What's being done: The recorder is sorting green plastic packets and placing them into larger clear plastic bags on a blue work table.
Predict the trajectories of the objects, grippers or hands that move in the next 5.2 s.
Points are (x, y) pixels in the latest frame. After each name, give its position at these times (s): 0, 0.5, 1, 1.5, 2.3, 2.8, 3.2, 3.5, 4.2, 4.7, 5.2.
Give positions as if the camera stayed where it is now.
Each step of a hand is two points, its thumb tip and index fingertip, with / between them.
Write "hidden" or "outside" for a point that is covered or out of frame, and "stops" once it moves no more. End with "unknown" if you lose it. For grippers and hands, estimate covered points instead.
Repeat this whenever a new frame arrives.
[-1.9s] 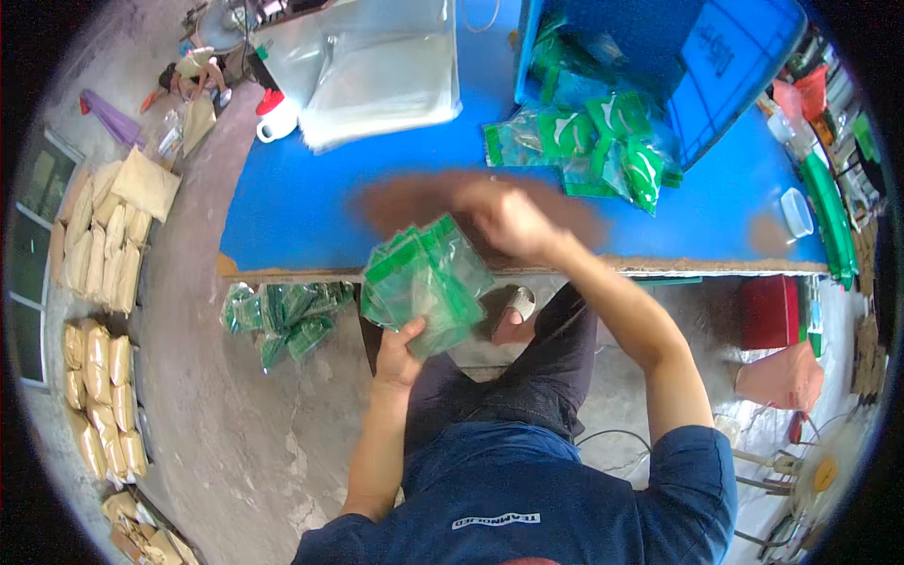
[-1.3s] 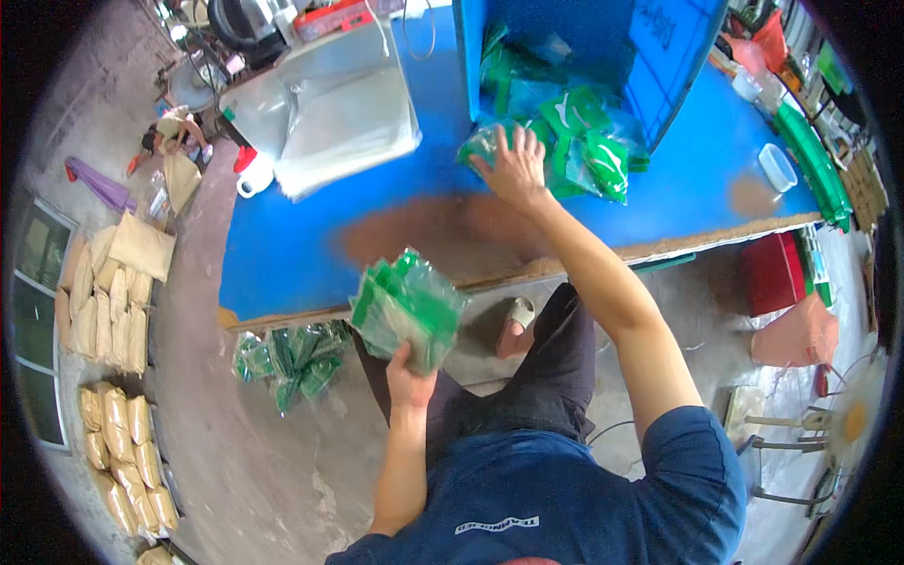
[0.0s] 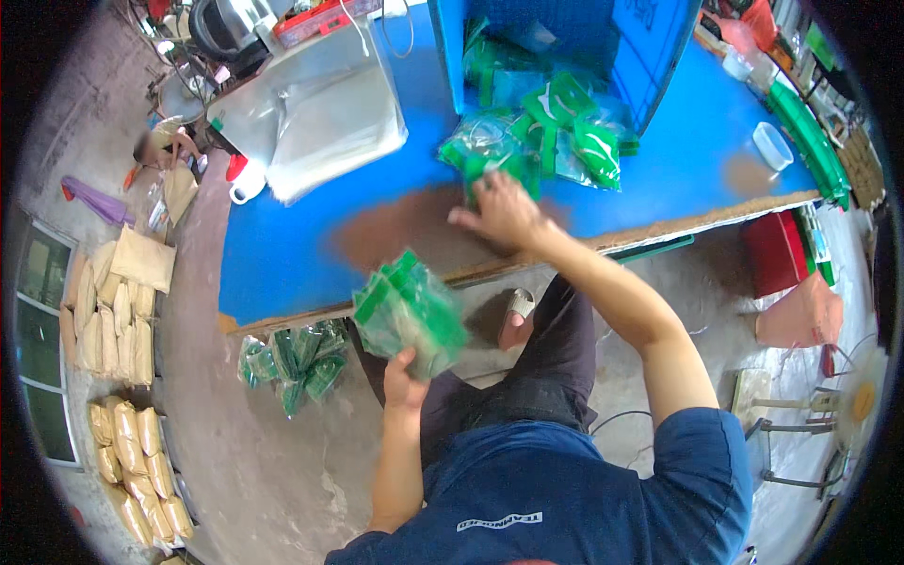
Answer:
stack of green plastic packets: (410, 315) (399, 293) (382, 315) (395, 308) (399, 311) (396, 304) (392, 309) (386, 312) (406, 210) (415, 203) (425, 211)
left hand: (409, 350)/(409, 322) (392, 332)/(405, 301) (376, 355)/(386, 330) (397, 333)/(399, 307) (399, 347)/(403, 319) (394, 341)/(406, 305) (387, 346)/(396, 314) (389, 348)/(390, 315) (423, 256)/(396, 201) (430, 248)/(381, 185) (435, 258)/(362, 194)
right hand: (455, 216)/(482, 182) (447, 261)/(450, 282) (441, 197)/(451, 174) (443, 245)/(427, 231) (423, 254)/(428, 247) (416, 237)/(409, 232) (447, 233)/(465, 213) (407, 257)/(420, 267) (424, 261)/(437, 170) (426, 247)/(435, 181) (453, 227)/(467, 164)

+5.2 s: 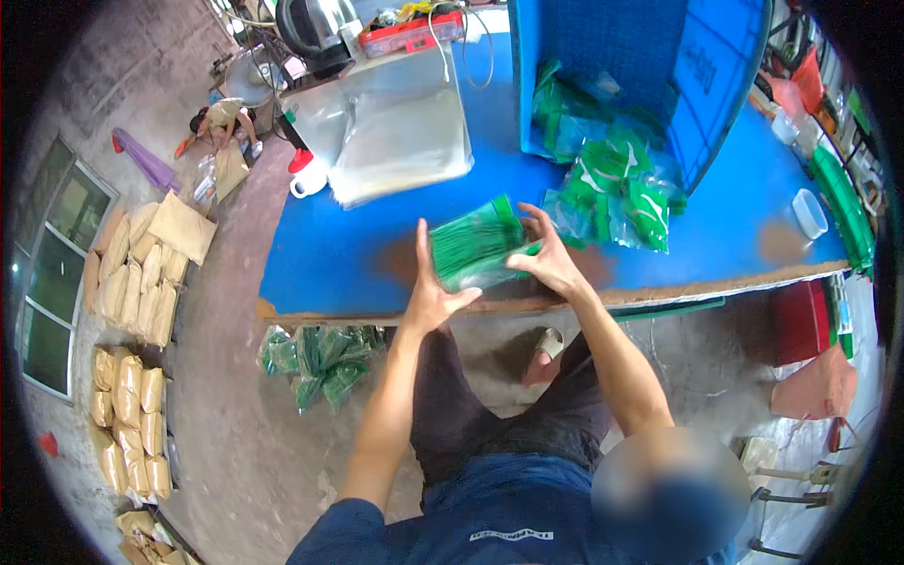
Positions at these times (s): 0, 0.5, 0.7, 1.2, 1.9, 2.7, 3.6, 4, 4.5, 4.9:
stack of green plastic packets: (477, 246) (476, 248) (472, 250) (473, 254) (481, 291) (531, 285) (524, 255) (537, 315) (516, 319) (497, 285)
large clear plastic bag: hidden hidden hidden hidden hidden (396, 149) (409, 178) (413, 252) (408, 252) (442, 254)
left hand: (481, 291)/(421, 220) (477, 285)/(423, 222) (481, 292)/(425, 222) (479, 290)/(459, 237) (417, 264)/(426, 240) (399, 160)/(385, 163) (414, 193)/(400, 205) (447, 265)/(442, 260) (424, 262)/(421, 257) (448, 236)/(446, 234)
right hand: (502, 264)/(521, 206) (486, 276)/(503, 221) (481, 269)/(499, 224) (488, 288)/(500, 219) (465, 292)/(468, 258) (552, 270)/(538, 264) (544, 241)/(529, 239) (547, 301)/(542, 287) (519, 301)/(513, 292) (491, 263)/(490, 258)

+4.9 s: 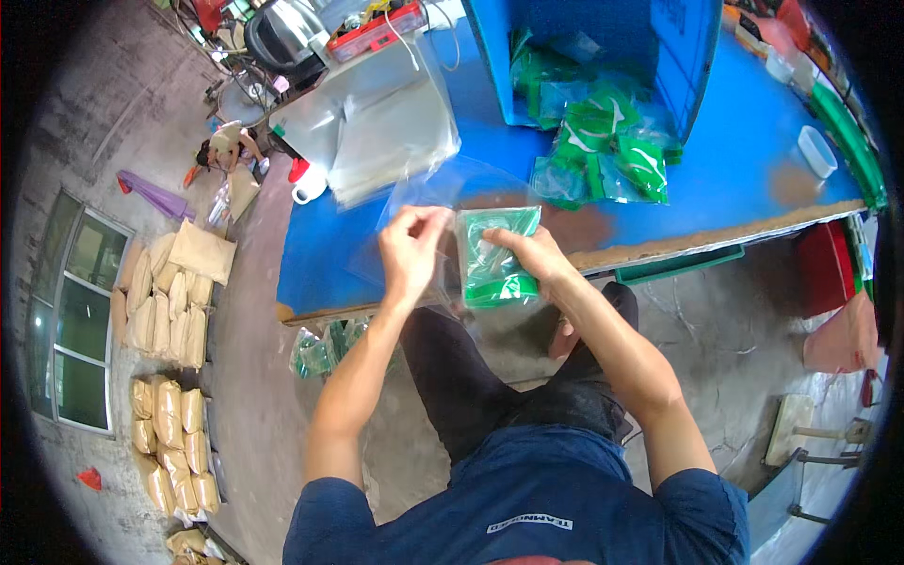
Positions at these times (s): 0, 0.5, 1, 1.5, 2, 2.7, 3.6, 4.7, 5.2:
stack of green plastic packets: (499, 257) (490, 240) (494, 236) (487, 287) (481, 266) (471, 267) (450, 235) (349, 250) (349, 250)
large clear plastic bag: (441, 233) (473, 230) (514, 251) (514, 276) (515, 277) (501, 286) (470, 278) (368, 276) (368, 276)
pile of loose green packets: (603, 150) (603, 150) (603, 150) (603, 150) (603, 150) (603, 150) (603, 150) (571, 195) (563, 197)
left hand: (444, 215)/(442, 213) (619, 298)/(626, 272) (625, 241)/(620, 238) (402, 258)/(425, 240) (412, 267)/(445, 259) (415, 278)/(426, 272) (463, 257)/(459, 222) (484, 337)/(519, 367) (554, 339)/(567, 334)
right hand: (488, 235)/(489, 232) (489, 239)/(485, 201) (538, 234)/(533, 209) (471, 261)/(469, 253) (526, 211)/(479, 234) (496, 249)/(469, 268) (552, 253)/(540, 237) (648, 151)/(659, 135) (604, 203)/(608, 181)

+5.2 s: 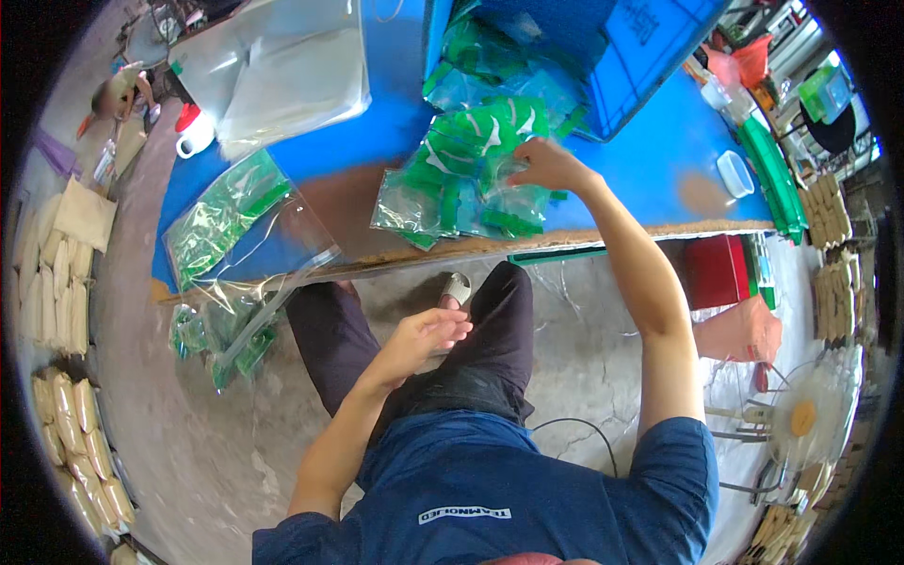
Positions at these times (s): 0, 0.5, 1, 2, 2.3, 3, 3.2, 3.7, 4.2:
stack of green plastic packets: hidden (415, 257) (413, 250) (381, 276) (376, 265) (390, 301) (315, 300) (338, 286) (339, 285)
pile of loose green packets: (470, 172) (443, 168) stops
left hand: (450, 321)/(462, 315) (418, 265)/(425, 253) (413, 279)/(414, 250) (388, 307)/(388, 283) (380, 293)/(392, 269) (383, 331)/(379, 311) (340, 326)/(330, 302) (346, 312)/(348, 290) (346, 313)/(345, 289)
right hand: (508, 182)/(514, 160) (495, 305)/(480, 291) (438, 245)/(472, 235) (439, 176)/(444, 162) (420, 254)/(422, 250) (406, 220)/(420, 233) (376, 241)/(385, 215) (406, 233)/(412, 194) (411, 239)/(404, 226)

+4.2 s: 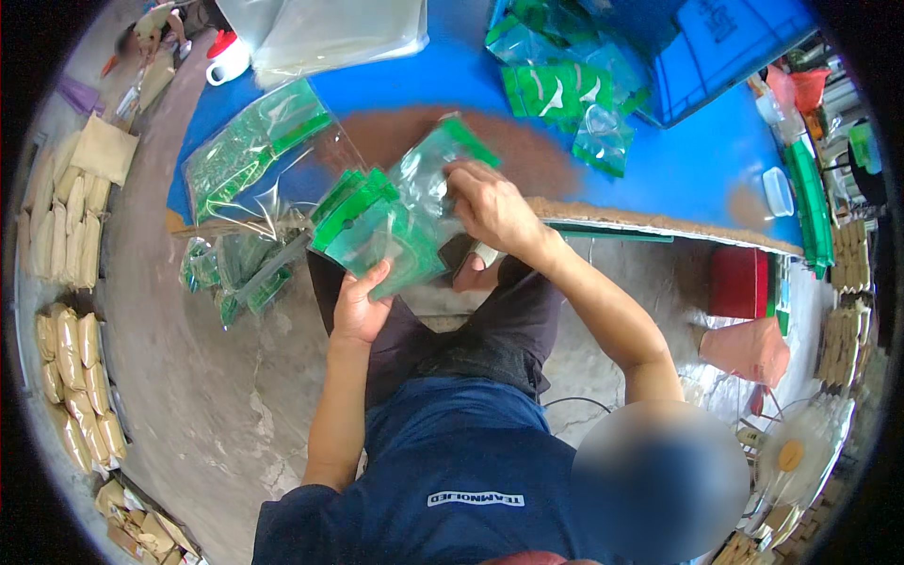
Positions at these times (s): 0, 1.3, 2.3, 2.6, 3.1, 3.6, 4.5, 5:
stack of green plastic packets: (374, 233) (424, 251) (410, 231) (423, 214) (406, 225) (406, 241) (406, 244) (394, 244)
pile of loose green packets: (572, 109) (547, 135) (531, 122) (531, 122) (531, 122) (531, 122) hidden hidden
left hand: (379, 264)/(380, 237) (425, 284)/(451, 244) (409, 267)/(436, 232) (426, 238)/(428, 217) (403, 257)/(409, 235) (409, 282)/(424, 241) (406, 286)/(418, 259) (395, 275)/(408, 244)
right hand: (460, 195)/(454, 179) (495, 169)/(519, 154) (488, 192)/(488, 160) (492, 202)/(493, 166) (479, 239)/(466, 207) (501, 221)/(498, 210) (499, 201)/(497, 167) (504, 126)/(512, 100)

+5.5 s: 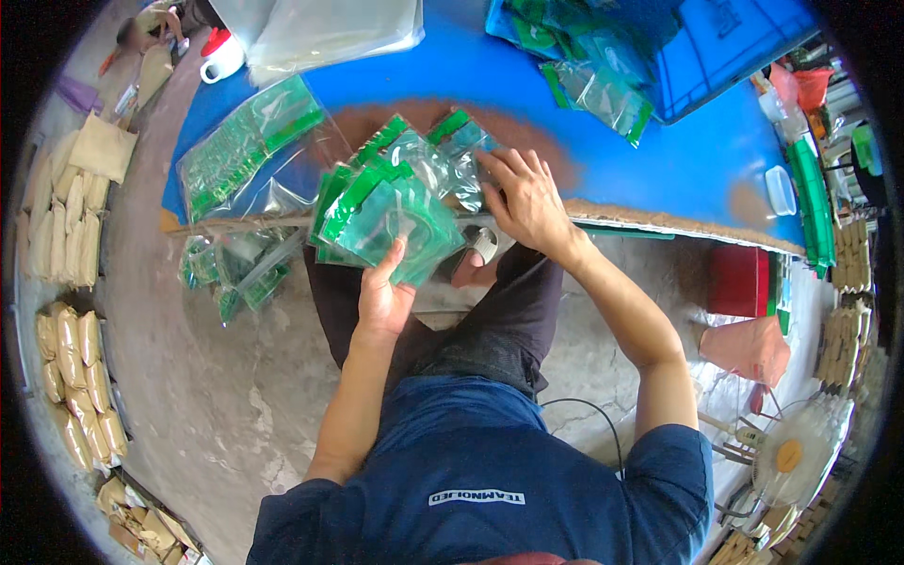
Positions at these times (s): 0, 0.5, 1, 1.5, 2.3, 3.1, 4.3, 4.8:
stack of green plastic packets: (384, 219) (403, 221) (393, 217) (449, 118) (452, 140) (400, 166) (393, 216) (395, 224)
bunch of loose green packets: hidden (590, 25) (590, 25) (590, 25) (590, 25) (548, 50) (535, 58) (535, 58)
left hand: (394, 242)/(398, 222) (395, 252)/(403, 229) (396, 257)/(400, 227) (452, 172)/(439, 117) (462, 182)/(460, 155) (378, 206)/(395, 182) (388, 250)/(397, 224) (389, 271)/(394, 238)
right hand: (493, 185)/(482, 155) (567, 92)/(579, 73) (438, 181)/(441, 158) (469, 177)/(502, 90) (532, 85)/(561, 51) (478, 91)/(495, 62) (475, 139)/(484, 114) (473, 137)/(487, 100)

